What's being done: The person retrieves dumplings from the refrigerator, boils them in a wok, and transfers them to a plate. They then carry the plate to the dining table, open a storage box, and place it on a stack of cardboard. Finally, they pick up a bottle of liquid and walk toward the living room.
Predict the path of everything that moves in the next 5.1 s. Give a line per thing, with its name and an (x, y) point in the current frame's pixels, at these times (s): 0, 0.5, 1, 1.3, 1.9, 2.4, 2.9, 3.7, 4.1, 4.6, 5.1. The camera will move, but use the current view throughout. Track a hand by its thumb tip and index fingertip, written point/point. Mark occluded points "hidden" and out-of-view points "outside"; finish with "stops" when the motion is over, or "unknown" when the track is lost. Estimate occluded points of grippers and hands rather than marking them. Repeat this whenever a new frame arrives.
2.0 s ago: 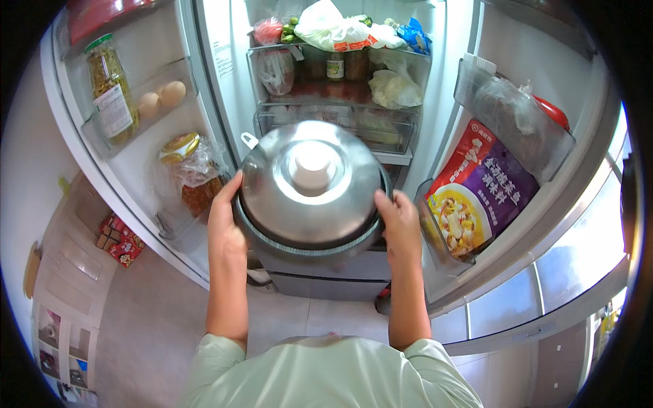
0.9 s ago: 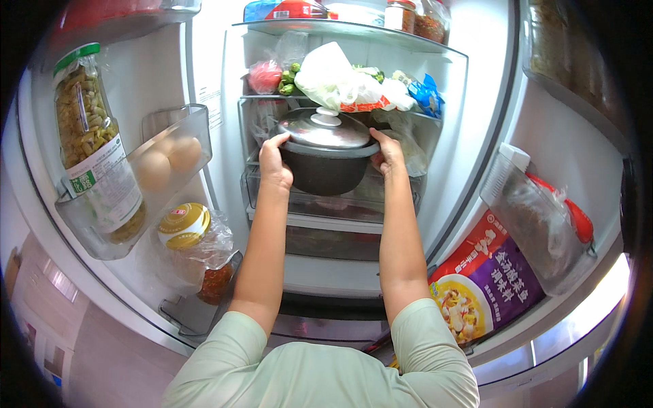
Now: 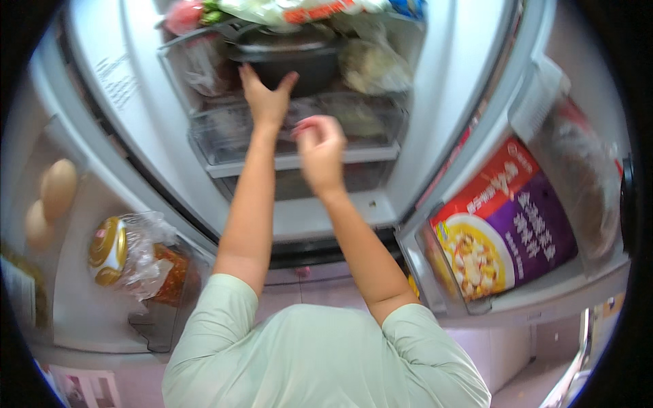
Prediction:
gray refrigerator door: (82, 250) (82, 250) (82, 250) (84, 248) (107, 229) (193, 136) (173, 108) (237, 223) stops
gray refrigerator door with sticky notes: (536, 199) (536, 199) (536, 199) (536, 199) (536, 199) (549, 195) (547, 160) (553, 141) (467, 142) (349, 218) (349, 218)
small dark food scrap: (371, 204) hidden hidden hidden hidden (544, 298) (569, 272) (549, 269) (497, 290) (436, 301) (245, 337)
left hand: (296, 76)/(246, 63) (325, 165)/(319, 152) (229, 379)/(225, 385) (130, 363)/(126, 356) (147, 348)/(143, 336) (268, 305)/(261, 315) (292, 225)/(288, 234) (352, 323)/(351, 325) (413, 313)/(415, 313) (354, 232)/(356, 227) (235, 384)/(233, 378)
right hand: (307, 128)/(303, 124) (364, 209)/(363, 202) (363, 204)/(365, 202) (361, 202)/(363, 199) (349, 257)/(349, 255) (540, 307)/(544, 299) (569, 283)/(571, 280) (551, 279)/(554, 273) (501, 309)/(505, 294) (431, 313)/(431, 304) (249, 333)/(248, 330)

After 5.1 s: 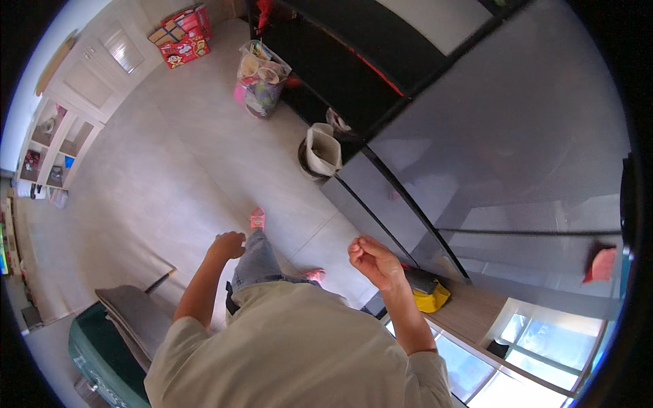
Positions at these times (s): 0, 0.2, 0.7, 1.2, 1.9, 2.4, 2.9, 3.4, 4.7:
small dark food scrap: (358, 243) (309, 193) hidden hidden hidden hidden hidden hidden hidden
metal spatula with wooden handle: hidden hidden hidden hidden hidden hidden hidden (504, 385) (515, 339)
left hand: (241, 247)/(243, 240) (218, 233)/(219, 226) (192, 235)/(193, 233) (196, 246)/(198, 247) (221, 168)/(216, 172) (271, 265)/(267, 262) (338, 280)/(330, 283) (412, 343)/(414, 341) (394, 378)/(392, 373)
right hand: (362, 241)/(361, 238) (314, 193)/(311, 192) (332, 159)/(334, 158) (329, 153)/(330, 154) (360, 273)/(358, 260) outside outside outside (503, 343)/(507, 338)

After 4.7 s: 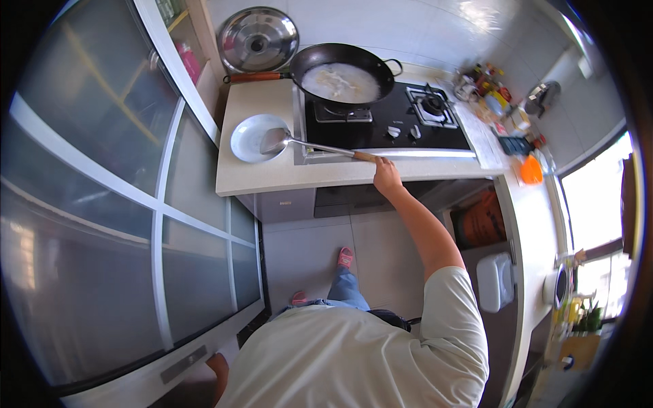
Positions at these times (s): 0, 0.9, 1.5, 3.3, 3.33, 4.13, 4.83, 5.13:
metal spatula with wooden handle: (321, 148) (365, 46) (368, 42) (369, 21) (368, 21) (347, 39) (352, 19) (359, 20)
left hand: (212, 346)/(201, 341) (278, 289)/(279, 287) (283, 268)/(286, 267) (307, 265)/(310, 269) (306, 266)/(310, 270) (290, 261)/(296, 267) (293, 254)/(294, 257) (295, 256)/(296, 259)
right hand: (379, 169)/(376, 158) (410, 112)/(400, 91) (416, 115)/(406, 99) (439, 67)/(434, 73) (439, 68)/(433, 75) (392, 115)/(386, 110) (430, 109)/(426, 95) (443, 78)/(437, 74)

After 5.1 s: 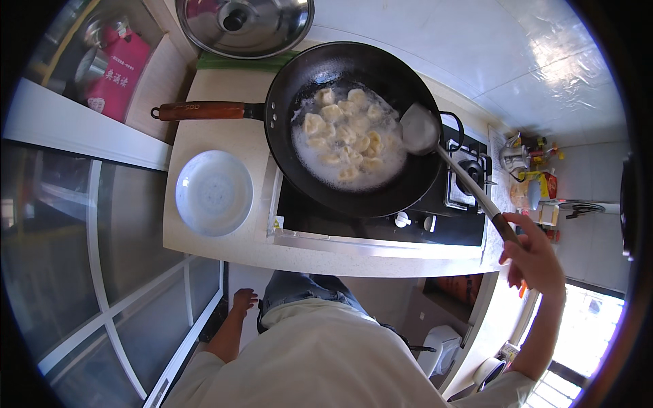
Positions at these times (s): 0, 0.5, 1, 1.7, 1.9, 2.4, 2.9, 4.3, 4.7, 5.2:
metal spatula with wooden handle: (464, 178) (418, 203) (388, 161) (384, 192) (385, 207) (391, 206) (419, 185) (380, 170) (388, 172) (449, 172)
batch of white dumplings: (344, 131) (338, 128) (348, 105) (341, 120) (341, 130) (348, 137) (334, 142) (343, 109) (345, 107) (342, 136)
right hand: (508, 246)/(505, 221) (478, 251)/(466, 231) (417, 228)/(416, 205) (418, 274)/(417, 244) (420, 291)/(419, 260) (422, 298)/(425, 267) (446, 287)/(454, 257) (407, 237)/(407, 211) (416, 248)/(419, 218) (475, 256)/(479, 225)

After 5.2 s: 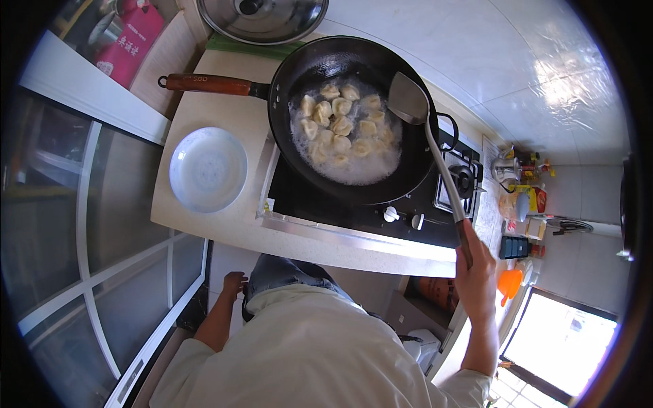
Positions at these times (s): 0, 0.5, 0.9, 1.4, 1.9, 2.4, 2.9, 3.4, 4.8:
metal spatula with wooden handle: (442, 168) (430, 184) (373, 155) (382, 162) (435, 169) (430, 190) (376, 151) (378, 148) (420, 180)
batch of white dumplings: (342, 124) (342, 120) (335, 104) (343, 106) (336, 126) (343, 126) (342, 101) (348, 95) (347, 124)
right hand: (462, 252)/(468, 221) (481, 230)/(471, 210) (395, 220)/(397, 196) (412, 259)/(416, 229) (466, 267)/(471, 237) (506, 232)/(490, 214) (413, 228)/(411, 204) (401, 239)/(404, 212) (449, 291)/(456, 268)

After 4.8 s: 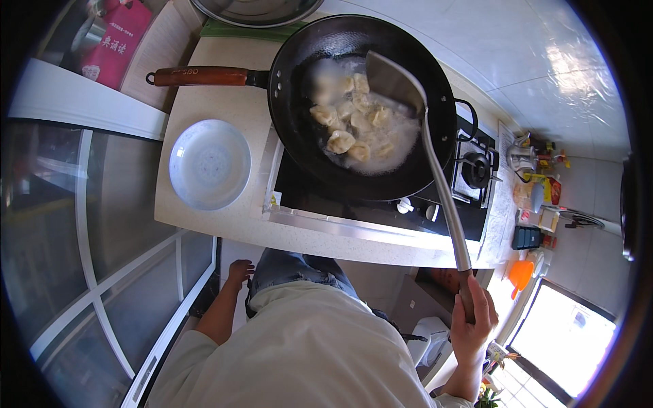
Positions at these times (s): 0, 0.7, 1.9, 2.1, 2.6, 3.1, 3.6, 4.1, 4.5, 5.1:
metal spatula with wooden handle: (441, 184) (470, 185) (472, 215) (430, 255) (283, 248) (289, 220) (322, 246) hidden hidden hidden
left hand: (248, 260)/(251, 260) (250, 263)/(252, 263) (252, 262)/(255, 261) (258, 272)/(259, 269) (241, 289)/(237, 284) (249, 270)/(249, 275) (376, 285)/(370, 290) (436, 291)/(436, 287) (463, 269)/(469, 267) (490, 275)/(496, 273)
right hand: (463, 295)/(472, 273) (493, 247)/(496, 220) (478, 277)/(490, 250) (447, 289)/(456, 261) (361, 246)/(340, 240) (344, 238)/(338, 222) (436, 313)/(440, 308) (464, 340)/(465, 340) (465, 338)/(466, 338) (464, 344)/(464, 343)

